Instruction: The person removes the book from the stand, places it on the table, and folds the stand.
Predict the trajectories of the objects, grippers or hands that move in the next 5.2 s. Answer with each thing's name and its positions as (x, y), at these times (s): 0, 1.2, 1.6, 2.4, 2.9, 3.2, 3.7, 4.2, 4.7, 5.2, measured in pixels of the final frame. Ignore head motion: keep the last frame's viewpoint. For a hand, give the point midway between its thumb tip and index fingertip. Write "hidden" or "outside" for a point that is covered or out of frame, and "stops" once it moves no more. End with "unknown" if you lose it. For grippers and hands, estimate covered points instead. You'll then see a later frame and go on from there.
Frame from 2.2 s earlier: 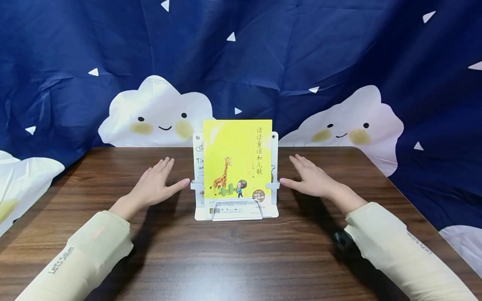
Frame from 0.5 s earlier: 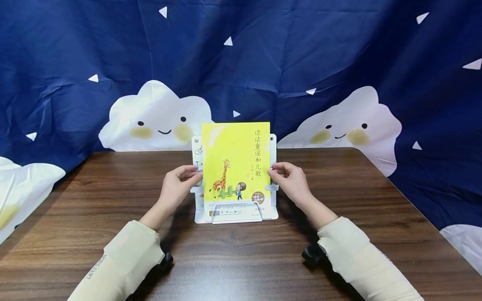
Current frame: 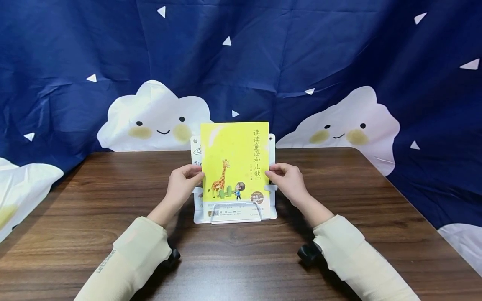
yellow children's book: (236, 171) (235, 170) (236, 169) (233, 159) (234, 149) (234, 142) (231, 134) (213, 132) (193, 138) (170, 146)
left hand: (209, 172) (209, 171) (209, 170) (207, 162) (206, 154) (206, 148) (200, 141) (180, 137) (162, 142) (137, 149)
right hand: (273, 170) (273, 171) (273, 170) (272, 161) (274, 152) (275, 145) (274, 139) (257, 135) (238, 141) (218, 146)

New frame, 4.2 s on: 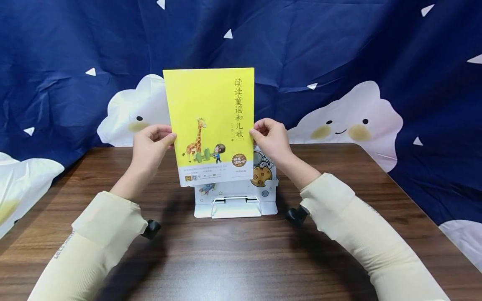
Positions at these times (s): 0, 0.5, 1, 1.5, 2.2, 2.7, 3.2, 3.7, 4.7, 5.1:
yellow children's book: (213, 127) (193, 133) (170, 141) (151, 153) (139, 169) (133, 182) (131, 188) (132, 194) (138, 202) (139, 203)
left hand: (181, 133) (162, 137) (137, 144) (117, 154) (103, 171) (101, 179) (103, 185) (107, 190) (116, 196) (118, 198)
right hand: (258, 131) (239, 136) (219, 142) (200, 150) (184, 163) (177, 174) (173, 180) (173, 188) (179, 199) (180, 200)

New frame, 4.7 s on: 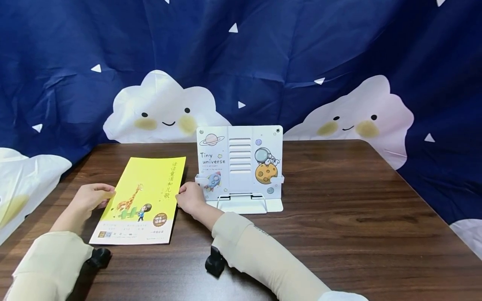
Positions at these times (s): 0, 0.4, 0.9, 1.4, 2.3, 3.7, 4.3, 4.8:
left hand: (122, 192) (124, 194) (125, 194) (125, 195) (123, 194) (126, 178) (150, 170) (163, 163)
right hand: (184, 196) (185, 197) (186, 198) (185, 197) (185, 199) (182, 181) (203, 168) (223, 159)

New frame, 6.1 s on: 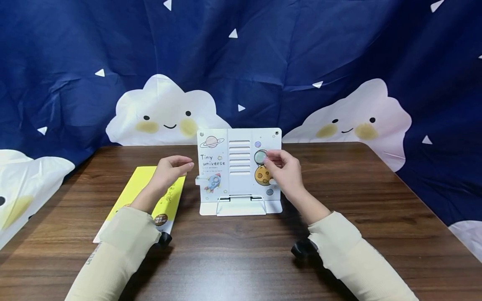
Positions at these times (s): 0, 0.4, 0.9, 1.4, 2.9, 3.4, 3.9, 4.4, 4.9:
left hand: (198, 163) (202, 164) (206, 167) (207, 169) (210, 173) (210, 177) (211, 182) (212, 186) (216, 189)
right hand: (272, 157) (285, 160) (283, 167) (279, 172) (280, 169) (278, 166) (276, 162) (273, 158) (271, 155)

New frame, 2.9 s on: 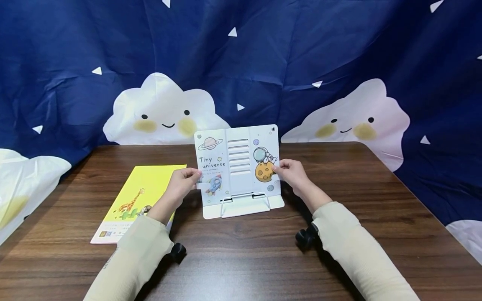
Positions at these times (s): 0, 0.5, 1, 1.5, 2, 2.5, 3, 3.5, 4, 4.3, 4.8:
left hand: (209, 173) (209, 177) (210, 182) (212, 186) (215, 189) (221, 193) (226, 197) (233, 202) (240, 205) (244, 205) (249, 204)
right hand: (279, 169) (278, 166) (275, 162) (272, 158) (270, 155) (267, 150) (264, 148) (260, 147) (257, 146) (255, 145) (251, 145)

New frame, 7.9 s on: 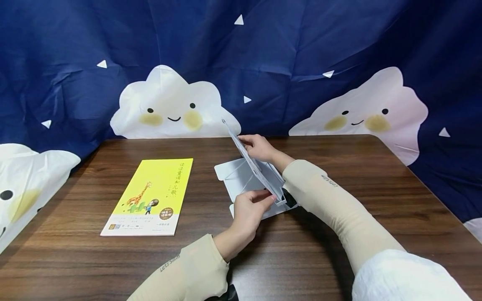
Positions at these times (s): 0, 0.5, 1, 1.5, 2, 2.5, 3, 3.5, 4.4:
left hand: (280, 194) (278, 197) (262, 197) (242, 181) (241, 178) (239, 181) stops
right hand: (247, 141) (248, 141) (251, 145) (257, 153) (260, 164) (265, 171) (268, 179) (271, 187) (272, 189)

